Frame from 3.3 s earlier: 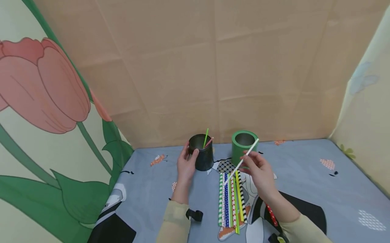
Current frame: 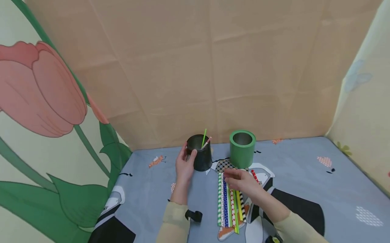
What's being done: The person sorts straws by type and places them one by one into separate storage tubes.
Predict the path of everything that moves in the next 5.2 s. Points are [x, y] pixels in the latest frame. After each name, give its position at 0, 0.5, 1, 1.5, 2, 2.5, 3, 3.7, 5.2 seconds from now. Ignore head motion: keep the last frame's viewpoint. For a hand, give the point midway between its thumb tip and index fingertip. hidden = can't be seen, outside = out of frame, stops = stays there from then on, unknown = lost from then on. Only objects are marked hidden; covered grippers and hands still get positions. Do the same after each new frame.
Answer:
right hand: [232, 174] [238, 177] [244, 183] [243, 185] [244, 186] [244, 188] [240, 188] stops

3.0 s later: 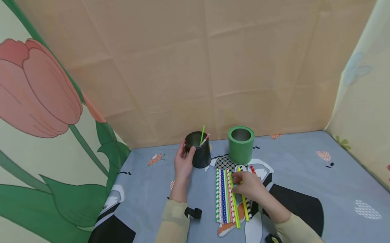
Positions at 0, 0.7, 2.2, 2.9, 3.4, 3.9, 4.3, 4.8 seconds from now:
green straw: [235, 201] [236, 201] [235, 200] [235, 198] [237, 193] [238, 187] [237, 176] [229, 153]
right hand: [239, 185] [241, 186] [239, 186] [239, 184] [241, 178] [242, 172] [240, 161] [239, 142]

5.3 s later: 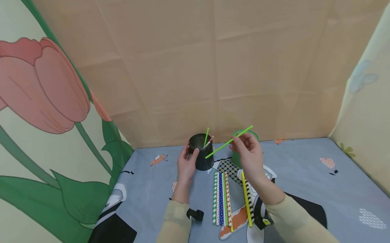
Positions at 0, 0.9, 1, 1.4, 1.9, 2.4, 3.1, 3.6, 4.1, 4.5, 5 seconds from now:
green straw: [229, 142] [217, 133] [217, 133] [216, 132] [202, 146] stops
yellow straw: [229, 202] [229, 202] [229, 202] [229, 202] [229, 202] [229, 202] [240, 204] [245, 205] stops
right hand: [242, 136] [228, 130] [228, 130] [226, 129] [227, 132] [229, 140] [234, 178] [245, 181] [241, 181] stops

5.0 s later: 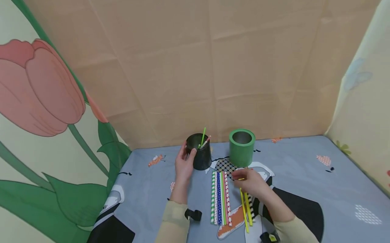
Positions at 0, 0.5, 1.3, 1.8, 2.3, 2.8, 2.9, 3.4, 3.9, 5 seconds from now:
yellow straw: [244, 205] [234, 205] [234, 205] [235, 206] [236, 204] [237, 201] [237, 200] [234, 188] [231, 174] [231, 139]
right hand: [240, 179] [239, 185] [237, 191] [238, 190] [238, 187] [238, 186] [238, 185] [237, 172] [236, 160] [243, 133]

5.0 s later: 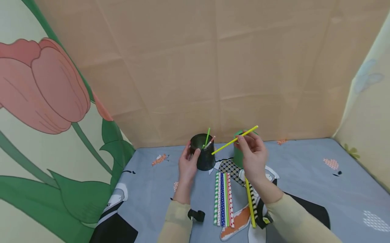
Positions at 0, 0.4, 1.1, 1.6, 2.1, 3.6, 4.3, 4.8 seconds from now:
yellow straw: [235, 140] [231, 128] [215, 134] [209, 142] stops
right hand: [248, 134] [244, 122] [224, 129] [225, 129] [229, 133] [233, 178] [233, 182] [231, 181]

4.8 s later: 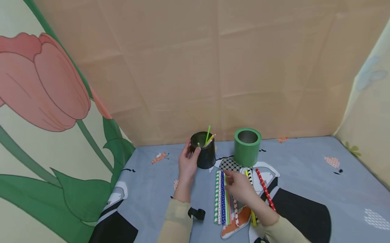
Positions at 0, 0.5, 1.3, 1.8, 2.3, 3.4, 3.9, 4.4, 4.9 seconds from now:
pink straw: [229, 198] [226, 199] [224, 198] [223, 199] [223, 198] [224, 186] [225, 184] [227, 170] [226, 141]
right hand: [231, 180] [231, 180] [231, 182] [229, 184] [228, 183] [230, 173] [232, 169] [235, 158] [236, 135]

